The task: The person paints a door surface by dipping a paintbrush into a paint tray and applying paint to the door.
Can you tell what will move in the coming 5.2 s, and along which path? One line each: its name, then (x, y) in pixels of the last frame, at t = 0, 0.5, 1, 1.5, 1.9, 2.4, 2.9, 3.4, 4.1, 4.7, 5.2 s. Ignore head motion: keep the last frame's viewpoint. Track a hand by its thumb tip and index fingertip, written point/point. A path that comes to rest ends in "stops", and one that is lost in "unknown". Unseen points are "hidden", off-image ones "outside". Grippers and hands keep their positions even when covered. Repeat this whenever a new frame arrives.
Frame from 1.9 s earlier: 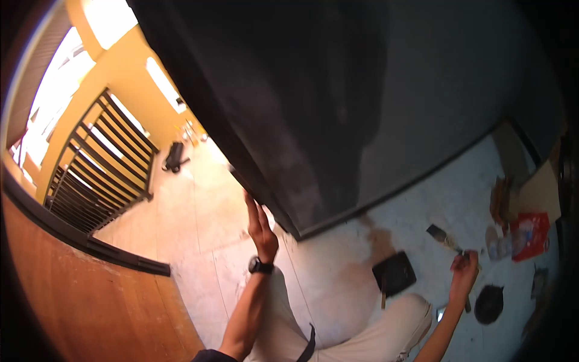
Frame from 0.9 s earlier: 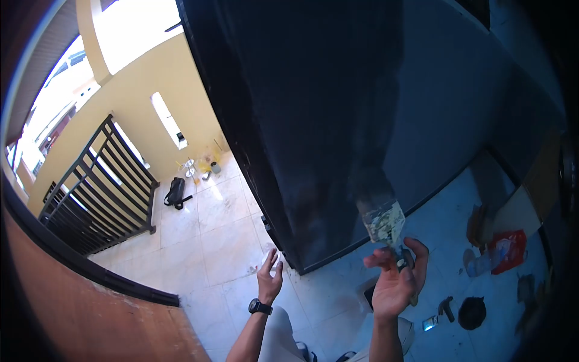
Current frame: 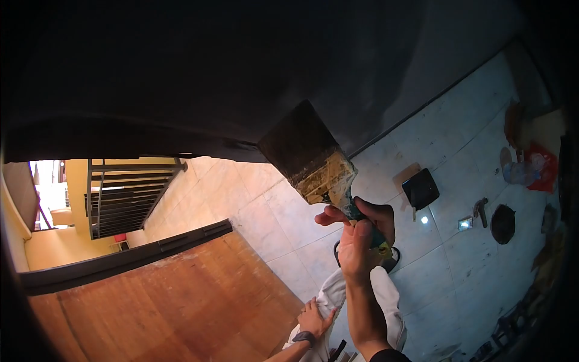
paintbrush with green and yellow handle: (342, 197) (333, 174) (357, 185) (317, 190) (313, 185) (349, 176) (311, 160) (166, 292) (346, 186) (325, 210) (343, 175)
left hand: (335, 311)/(312, 298) (334, 308)/(314, 295) (334, 307)/(314, 295) (328, 311)/(316, 297) (328, 310)/(315, 294) (333, 308)/(316, 292) (322, 309)/(311, 295) (297, 304)/(281, 289) (293, 183)/(283, 172) (308, 167)/(290, 159) (309, 166)/(289, 157)
right hand: (363, 226)/(355, 199) (347, 192)/(346, 176) (365, 197)/(364, 188) (345, 222)/(339, 191) (338, 221)/(338, 190) (365, 189)/(359, 182) (349, 189)/(333, 169) (223, 353)/(233, 324) (357, 197)/(352, 187) (343, 225)/(329, 195) (358, 186)/(350, 177)

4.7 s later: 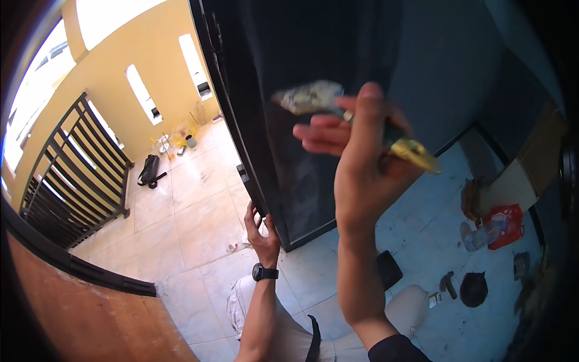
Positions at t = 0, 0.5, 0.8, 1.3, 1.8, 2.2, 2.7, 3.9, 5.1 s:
paintbrush with green and yellow handle: (341, 107) (326, 178) (370, 229) (394, 263) (392, 266) (405, 258) (408, 256) (411, 257) (409, 234)
right hand: (373, 84)/(342, 104) (345, 186)/(331, 189) (387, 229)/(380, 230) (397, 259)/(396, 261) (395, 261)/(393, 264) (408, 253)/(407, 255) (413, 249)/(412, 251) (417, 243)/(419, 253) (428, 238)/(423, 239)

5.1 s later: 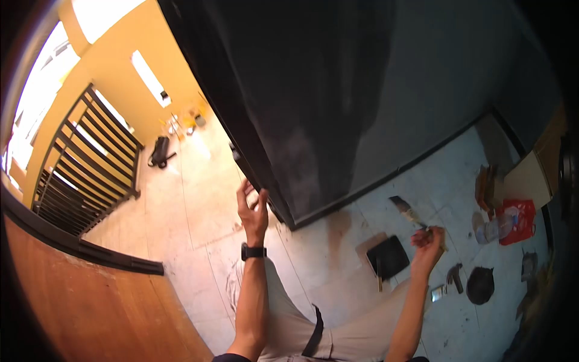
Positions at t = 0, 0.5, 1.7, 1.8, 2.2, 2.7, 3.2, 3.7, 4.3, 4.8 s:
paintbrush with green and yellow handle: (417, 222) (375, 170) (361, 192) (346, 183) (311, 188) (319, 192) (320, 127) (316, 209) (319, 82) (316, 166)
left hand: (266, 189)/(247, 178) (258, 187)/(249, 178) (253, 191)/(251, 184) (254, 188)/(253, 179) (257, 185)/(254, 180) stops
right hand: (437, 228)/(431, 228) (405, 198)/(391, 181) (387, 212)/(370, 196) (368, 205)/(354, 188) (323, 202)/(315, 190) (332, 195)/(322, 190) (355, 141)/(332, 124) (327, 214)/(320, 208) (350, 77)/(319, 77) (330, 174)/(318, 170)

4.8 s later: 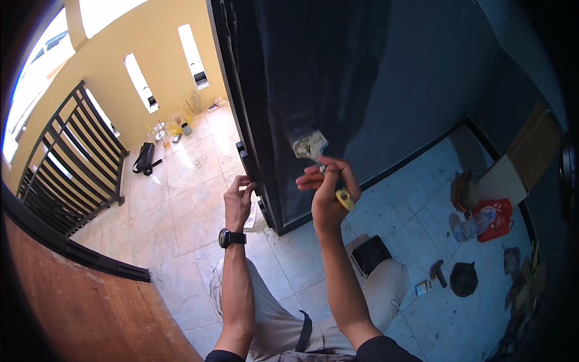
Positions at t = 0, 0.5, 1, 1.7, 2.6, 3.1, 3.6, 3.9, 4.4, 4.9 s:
paintbrush with green and yellow handle: (318, 157) (310, 137) (313, 108) (313, 100) (305, 170) outside (306, 87) (306, 169) (349, 14) (301, 171)
right hand: (329, 163)/(319, 161) (320, 135)/(314, 140) (325, 128)/(318, 107) (317, 96)/(317, 105) (316, 172)/(309, 171) outside (320, 99)/(314, 93) (315, 178)/(311, 174) (373, 22)/(347, 21) (312, 185)/(306, 174)

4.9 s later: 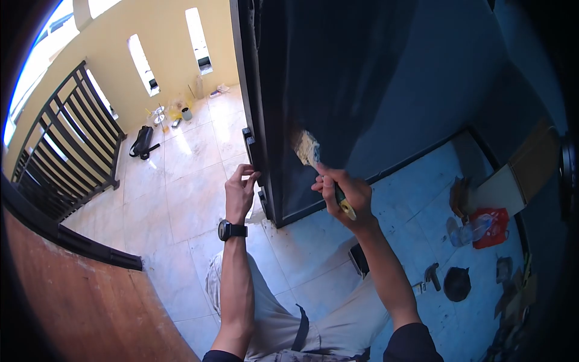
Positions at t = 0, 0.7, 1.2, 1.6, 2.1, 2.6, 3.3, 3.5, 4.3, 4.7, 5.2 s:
paintbrush with green and yellow handle: (315, 163) (325, 144) (312, 178) (372, 213) (388, 253) (388, 251) (398, 240) (399, 240) (401, 242) (404, 241) (394, 211)
left hand: (257, 173)/(253, 169) (255, 173)/(254, 169) (256, 173)/(252, 168) (253, 174)/(251, 167) (241, 170)/(234, 163) (233, 171)/(225, 162) (235, 173)/(222, 160) (236, 172)/(225, 160) (235, 171)/(223, 161) (251, 172)/(247, 167) (254, 173)/(251, 168)
right hand: (325, 178)/(320, 167) (331, 151)/(328, 144) (318, 193)/(317, 181) (380, 213)/(376, 214) (391, 250)/(389, 252) (390, 249)/(389, 251) (401, 236)/(399, 237) (402, 235)/(400, 236) (407, 230)/(406, 242) (412, 229)/(409, 242) (410, 219)/(403, 214)

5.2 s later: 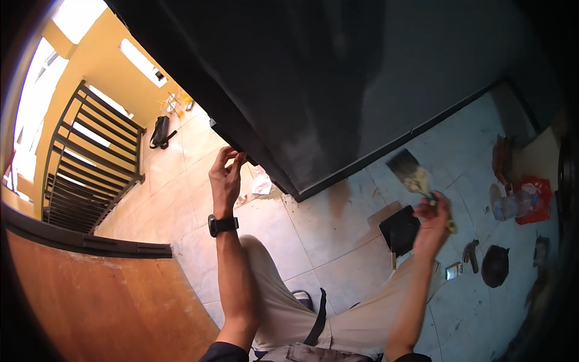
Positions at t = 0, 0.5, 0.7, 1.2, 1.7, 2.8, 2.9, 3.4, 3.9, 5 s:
paintbrush with green and yellow handle: (423, 189) (316, 156) (309, 161) (330, 191) (319, 35) (313, 44) outside (312, 135) (324, 189) (312, 176)
right hand: (444, 202)/(435, 193) (329, 172)/(326, 157) (320, 171)/(318, 161) (341, 193)/(336, 192) (348, 14)/(335, 24) (328, 15)/(315, 33) outside (329, 140)/(325, 140) (330, 192)/(329, 191) (322, 176)/(319, 177)

